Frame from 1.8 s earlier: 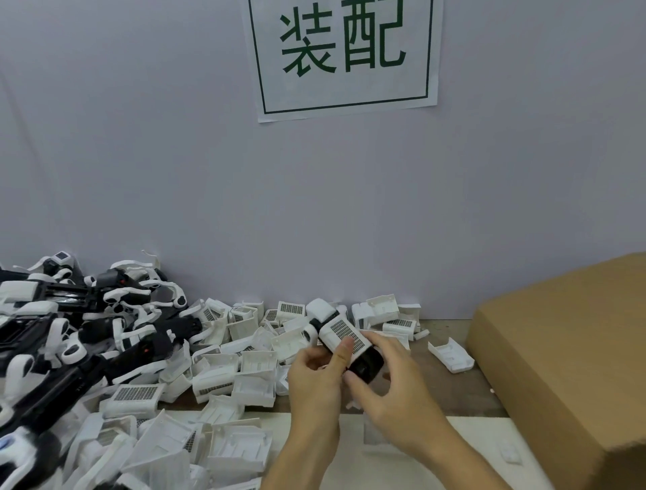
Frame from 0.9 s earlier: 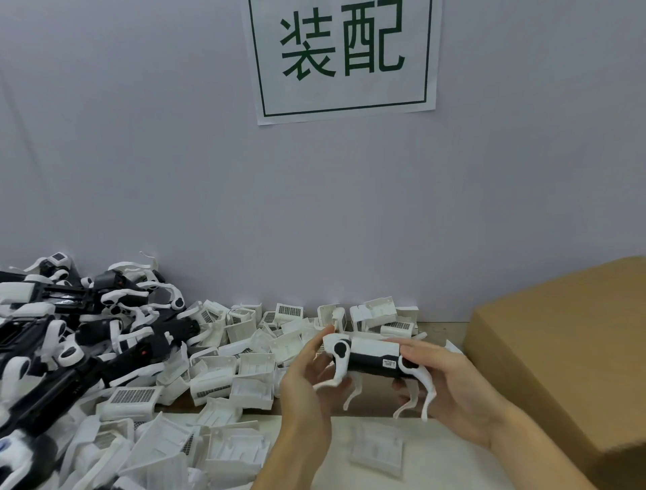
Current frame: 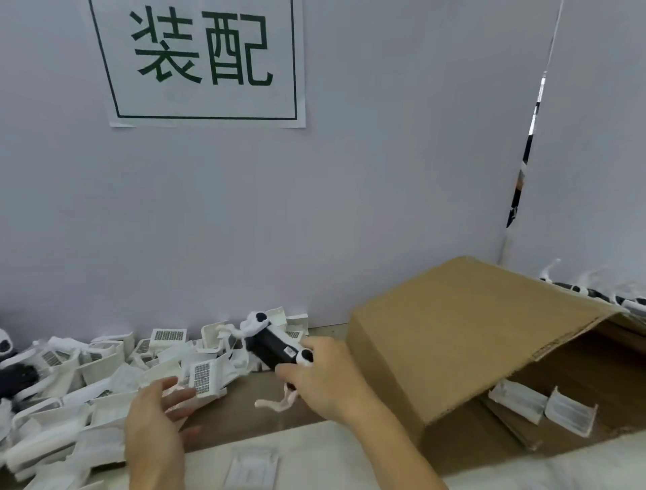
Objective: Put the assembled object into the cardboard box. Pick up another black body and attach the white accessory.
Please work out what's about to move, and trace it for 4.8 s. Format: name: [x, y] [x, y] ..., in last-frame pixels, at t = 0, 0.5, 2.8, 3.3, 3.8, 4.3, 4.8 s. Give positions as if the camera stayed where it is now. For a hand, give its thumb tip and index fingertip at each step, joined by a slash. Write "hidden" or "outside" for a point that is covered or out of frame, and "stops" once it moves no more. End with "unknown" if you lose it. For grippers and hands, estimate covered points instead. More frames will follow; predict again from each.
black and white robot dog toy: [273, 347] [553, 277] hidden hidden hidden hidden hidden
black robot dog body with white legs: [14, 380] [14, 380] [14, 380] outside [230, 318] [249, 369] [256, 366]
left hand: [162, 379]/[182, 373] [180, 381]/[193, 377] unknown
right hand: [280, 366]/[290, 373] [453, 245]/[438, 250] outside outside [216, 318]/[219, 307] [254, 417]/[217, 382] [209, 421]/[217, 372]

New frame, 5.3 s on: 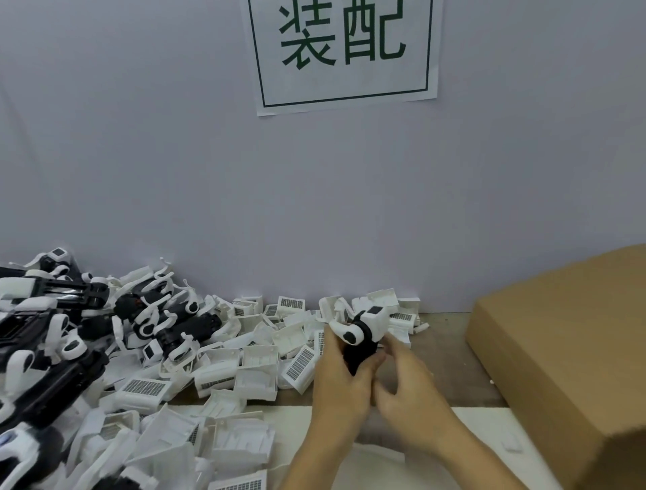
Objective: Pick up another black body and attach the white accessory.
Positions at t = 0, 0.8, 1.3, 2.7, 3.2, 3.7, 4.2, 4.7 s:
black robot dog body with white legs: [360, 338] [392, 354] [325, 353] [352, 349] [351, 349] [343, 348] [326, 356] [338, 356]
white cover with grille: [378, 432] [378, 432] [378, 432] [378, 432] [378, 432] [378, 432] [403, 389] [379, 362]
left hand: [378, 353]/[363, 328] [394, 364]/[387, 343] [310, 317]/[336, 333] [338, 342]/[350, 335] [335, 340]/[346, 334] [328, 332]/[342, 331] [329, 334]/[335, 335] [357, 338]/[357, 355]
right hand: [371, 379]/[355, 333] [386, 327]/[388, 339] [394, 349]/[377, 344] [362, 376]/[348, 361] [362, 378]/[349, 362] [344, 385]/[339, 372] [408, 368]/[398, 373] [379, 375]/[370, 350]

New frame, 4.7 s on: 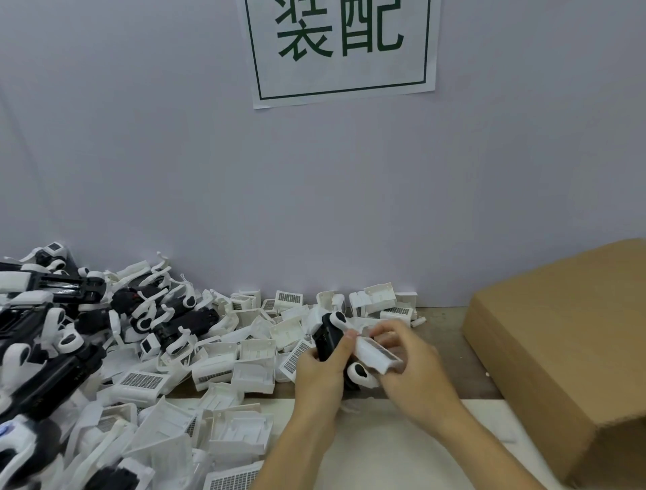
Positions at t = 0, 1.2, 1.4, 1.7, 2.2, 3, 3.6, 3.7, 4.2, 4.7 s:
black robot dog body with white legs: [335, 349] [361, 340] [360, 342] [354, 346] [356, 344] [357, 343] [367, 349] [366, 349] [367, 349] [375, 342]
white cover with grille: [376, 354] [377, 332] [373, 339] [367, 343] [369, 343] [367, 343] [373, 353] [372, 352] [374, 347] [378, 337]
left hand: [354, 331]/[354, 348] [358, 322]/[368, 316] [366, 335]/[367, 321] [360, 334]/[357, 322] [364, 336]/[364, 323] [365, 337]/[371, 321] [362, 326]/[376, 327] [356, 324]/[375, 328] [361, 324]/[382, 337] [368, 338]/[380, 338]
right hand: [376, 367]/[367, 343] [360, 337]/[375, 321] [356, 338]/[372, 325] [352, 347]/[368, 323] [352, 352]/[364, 337] [353, 346]/[355, 340] [372, 330]/[360, 335] [368, 330]/[358, 336] [372, 324]/[355, 341] [377, 329]/[362, 335]

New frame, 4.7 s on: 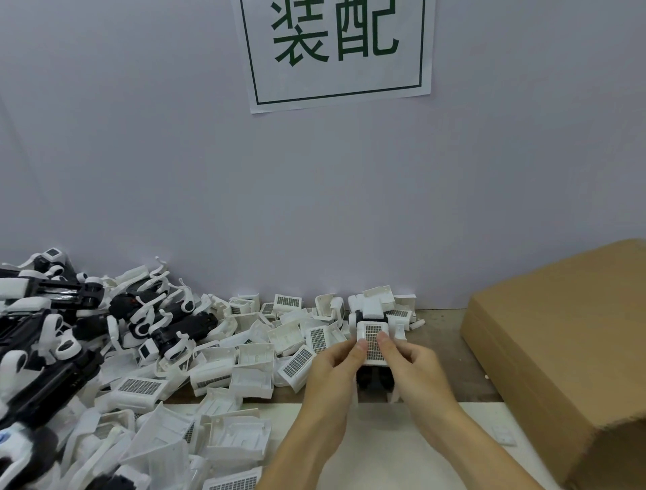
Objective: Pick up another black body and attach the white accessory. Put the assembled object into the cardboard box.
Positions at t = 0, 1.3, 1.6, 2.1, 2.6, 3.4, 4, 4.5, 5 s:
black robot dog body with white legs: [373, 346] [373, 340] [372, 343] [382, 342] [379, 349] [555, 227] hidden hidden hidden
white cover with grille: [373, 343] [373, 332] [369, 337] [390, 339] hidden hidden hidden hidden hidden
black robot dog body with white legs: [186, 331] [186, 331] [186, 331] [186, 331] [186, 331] [186, 331] [186, 331] [168, 334] [309, 294]
left hand: [366, 342]/[378, 342] [325, 326]/[333, 322] [329, 316]/[349, 327] [357, 335]/[353, 324] [341, 324]/[357, 321] [323, 334]/[346, 341] [346, 364]/[362, 358] unknown
right hand: [375, 332]/[360, 339] [385, 345]/[378, 327] [387, 373]/[377, 327] [385, 363]/[381, 321] [376, 347]/[367, 368] [554, 219]/[553, 208] [310, 328]/[299, 334] [175, 337]/[179, 340] [334, 248]/[324, 253]

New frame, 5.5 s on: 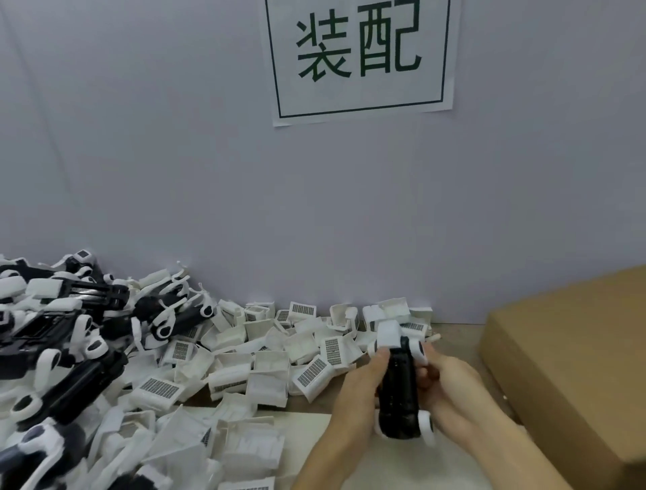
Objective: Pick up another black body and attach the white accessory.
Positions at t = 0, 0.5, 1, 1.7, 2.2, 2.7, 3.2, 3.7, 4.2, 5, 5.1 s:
black robot dog body with white legs: [399, 384] [342, 357] [363, 349] [399, 364] [353, 349] [345, 351] [354, 352] stops
left hand: [392, 348]/[422, 363] [346, 339]/[351, 344] [368, 346]/[369, 338] [404, 386]/[407, 357] [335, 346]/[353, 346] [328, 342]/[355, 342] [338, 346]/[347, 332] [341, 344]/[349, 331] [341, 343]/[348, 331] [342, 344]/[348, 332] [347, 344]/[348, 332]
right hand: [417, 343]/[406, 353] [365, 371]/[351, 366] [358, 388]/[361, 354] [384, 344]/[393, 347] [427, 333]/[412, 317] [370, 395]/[348, 378] [361, 384]/[349, 368] [361, 383]/[348, 355] [358, 384]/[345, 358] [362, 387]/[346, 364] [366, 387]/[346, 369]

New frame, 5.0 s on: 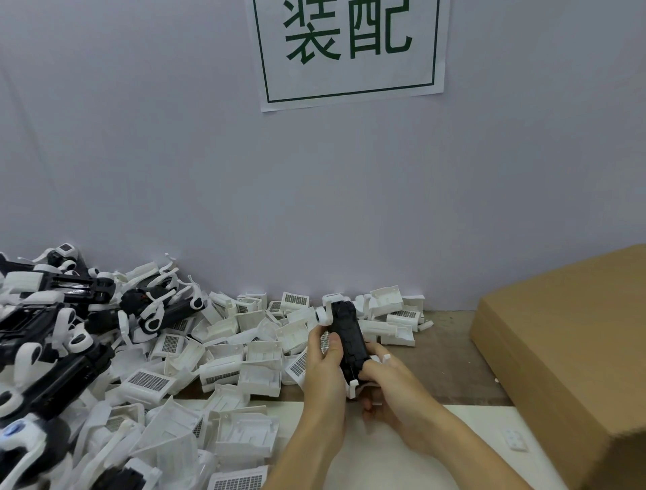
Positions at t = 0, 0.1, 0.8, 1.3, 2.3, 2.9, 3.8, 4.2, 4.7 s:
black robot dog body with white legs: [348, 339] [351, 339] [369, 340] [361, 351] [355, 356] [365, 349] [364, 344] stops
white cover with grille: [397, 335] [397, 335] [397, 335] [397, 335] [385, 333] [386, 342] [382, 341] [371, 344] [371, 351]
left hand: [335, 331]/[341, 319] [340, 331]/[341, 320] [351, 335]/[357, 335] [353, 342]/[372, 352] [340, 342]/[363, 353] [353, 342]/[371, 338] [359, 336]/[380, 331] [356, 330]/[373, 322] [370, 340]/[375, 329]
right hand: [356, 373]/[339, 351] [359, 373]/[339, 356] [365, 340]/[353, 345] [393, 333]/[386, 362] [391, 339]/[390, 328] [403, 347]/[384, 354] [367, 342]/[374, 331] [357, 348]/[371, 337] [356, 359]/[369, 350]

